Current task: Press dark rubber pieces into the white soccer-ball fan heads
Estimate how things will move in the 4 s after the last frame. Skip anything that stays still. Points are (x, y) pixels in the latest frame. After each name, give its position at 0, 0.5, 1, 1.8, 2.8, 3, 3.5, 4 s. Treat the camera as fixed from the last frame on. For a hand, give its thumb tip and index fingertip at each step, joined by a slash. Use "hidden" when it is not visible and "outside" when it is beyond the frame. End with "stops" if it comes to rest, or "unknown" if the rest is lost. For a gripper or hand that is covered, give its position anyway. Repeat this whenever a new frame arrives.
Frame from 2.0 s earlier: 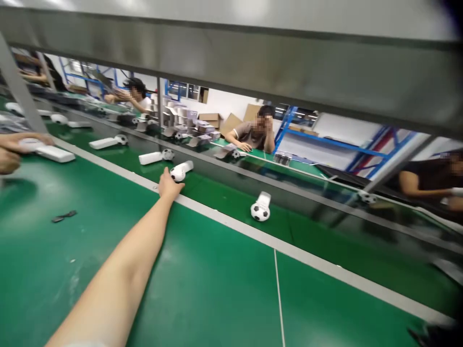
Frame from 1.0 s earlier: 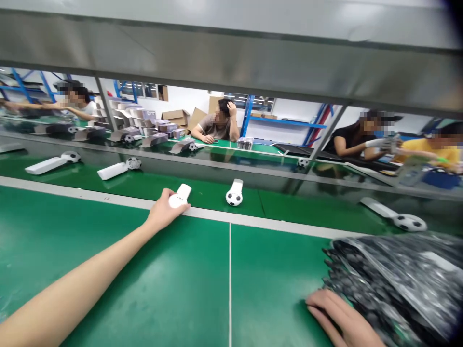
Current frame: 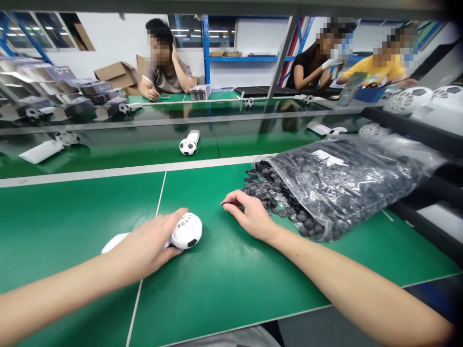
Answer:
white soccer-ball handheld fan: (174, 234) (200, 218) (202, 216) (204, 217) (205, 208) (204, 209) (203, 209) (205, 213)
black pentagon rubber piece: (225, 203) (215, 223) (215, 217) (214, 219) (201, 217) (202, 217) (200, 219) (199, 227)
black pentagon rubber piece: hidden hidden hidden hidden (232, 195) (224, 209) (213, 220) (213, 229)
left hand: (177, 248)/(186, 215) (213, 221)/(214, 194) (219, 221)/(218, 198) (219, 220)/(218, 196) (196, 210)/(214, 198) (208, 225)/(217, 200) (220, 227)/(218, 202) (220, 237)/(219, 205)
right hand: (226, 205)/(225, 205) (218, 222)/(220, 222) (215, 220)/(220, 203) (213, 221)/(213, 197) (233, 195)/(229, 199) (226, 208)/(224, 209) (215, 223)/(216, 202) (240, 186)/(242, 184)

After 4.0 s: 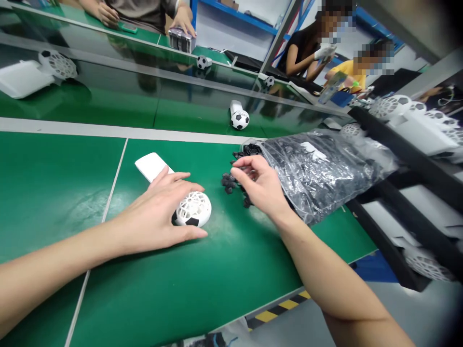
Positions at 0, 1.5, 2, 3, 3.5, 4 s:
white soccer-ball handheld fan: (184, 200) (190, 200) (189, 200) (190, 198) (188, 201) (188, 190)
black pentagon rubber piece: (192, 222) (176, 223) (175, 223) (176, 222) (174, 221) hidden
black pentagon rubber piece: (233, 176) (206, 218) (201, 221) (195, 221) (193, 223) (182, 215)
left hand: (202, 232)/(202, 192) (187, 231)/(210, 201) (188, 231)/(210, 205) (199, 225)/(209, 204) (191, 237)/(206, 210) (181, 227)/(196, 192)
right hand: (231, 171)/(232, 169) (209, 218)/(208, 220) (205, 221)/(202, 219) (194, 223)/(205, 219) (228, 179)/(220, 177) (230, 178)/(223, 182)

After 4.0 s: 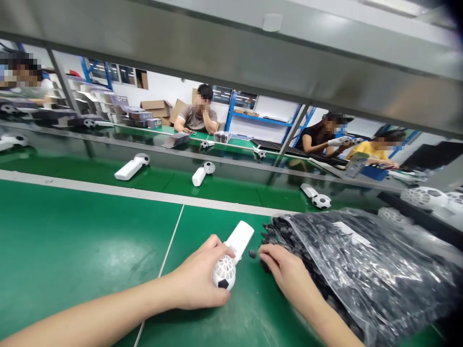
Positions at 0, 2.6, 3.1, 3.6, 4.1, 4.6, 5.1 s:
white soccer-ball handheld fan: (230, 258) (232, 273) (231, 274) (231, 270) (232, 265) (231, 260) (229, 256)
black pentagon rubber piece: (224, 284) (214, 288) (214, 287) hidden hidden hidden hidden
black pentagon rubber piece: hidden (232, 291) (232, 290) (234, 288) (223, 270) (221, 263) (222, 260)
right hand: (265, 253)/(258, 255) (238, 287)/(243, 283) (239, 285)/(243, 284) (239, 287)/(243, 284) (242, 279)/(245, 251) (244, 271)/(247, 249) (248, 269)/(252, 243)

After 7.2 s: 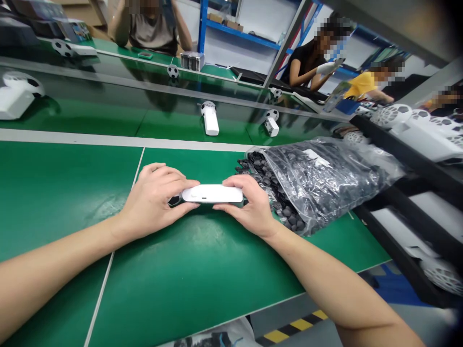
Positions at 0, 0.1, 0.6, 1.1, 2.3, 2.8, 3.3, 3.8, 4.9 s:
white soccer-ball handheld fan: (200, 195) (200, 195) (194, 186) (199, 185) (198, 182) (199, 178) (197, 185) (198, 184) (183, 103)
left hand: (197, 204)/(201, 188) (197, 203)/(201, 188) (186, 197)/(196, 189) (184, 187)/(185, 159) (172, 159)/(180, 165) (191, 184)/(188, 170) (191, 179)/(188, 165) (196, 189)/(186, 164) (145, 101)/(135, 89)
right hand: (215, 207)/(223, 188) (216, 207)/(224, 187) (214, 207)/(219, 182) (222, 201)/(226, 179) (231, 182)/(215, 195) (226, 187)/(204, 207) (218, 191)/(198, 209) (215, 197)/(205, 210) (247, 181)/(237, 177)

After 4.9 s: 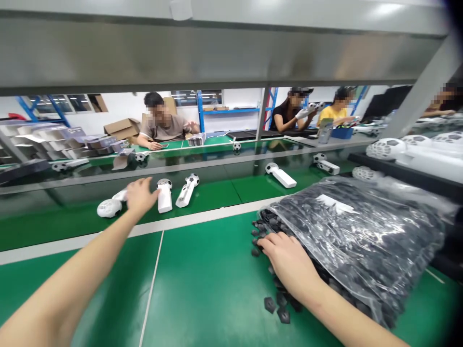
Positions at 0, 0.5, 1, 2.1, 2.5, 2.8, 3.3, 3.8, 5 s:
white soccer-ball handheld fan: (115, 203) hidden hidden (212, 303) (213, 305) (217, 304) (210, 305) stops
black pentagon rubber piece: hidden hidden hidden (229, 298) (228, 295) (230, 294) (210, 295) stops
right hand: (269, 251)/(257, 246) (262, 248)/(256, 247) (252, 252)/(250, 251) (234, 299)/(229, 300) (232, 296)/(228, 261) (232, 296)/(229, 264) (255, 247)/(252, 244) (256, 251)/(255, 249) (258, 244)/(250, 243)

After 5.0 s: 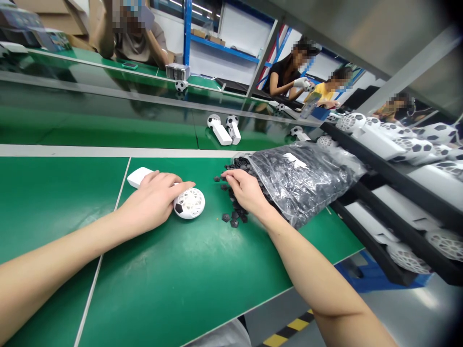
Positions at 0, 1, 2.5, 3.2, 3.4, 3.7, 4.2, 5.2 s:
white soccer-ball handheld fan: (178, 197) (177, 197) (183, 199) (185, 196) (184, 194) (184, 194) (185, 194) (188, 186)
black pentagon rubber piece: (224, 177) (206, 198) (195, 217) (177, 218) (175, 216) (176, 217) hidden hidden
black pentagon rubber piece: hidden hidden hidden (217, 186) (210, 196) (194, 214) (191, 216) hidden
left hand: (170, 195)/(192, 186) (190, 222)/(193, 187) (200, 226)/(199, 192) (184, 221)/(200, 200) (191, 222)/(199, 201) (193, 223)/(200, 202) (193, 217)/(200, 196) (182, 211)/(192, 189)
right hand: (228, 177)/(221, 177) (210, 201)/(206, 202) (214, 182)/(211, 172) (221, 187)/(214, 184) (212, 196)/(209, 193) (198, 215)/(194, 216) (193, 216)/(201, 190) (223, 185)/(220, 186)

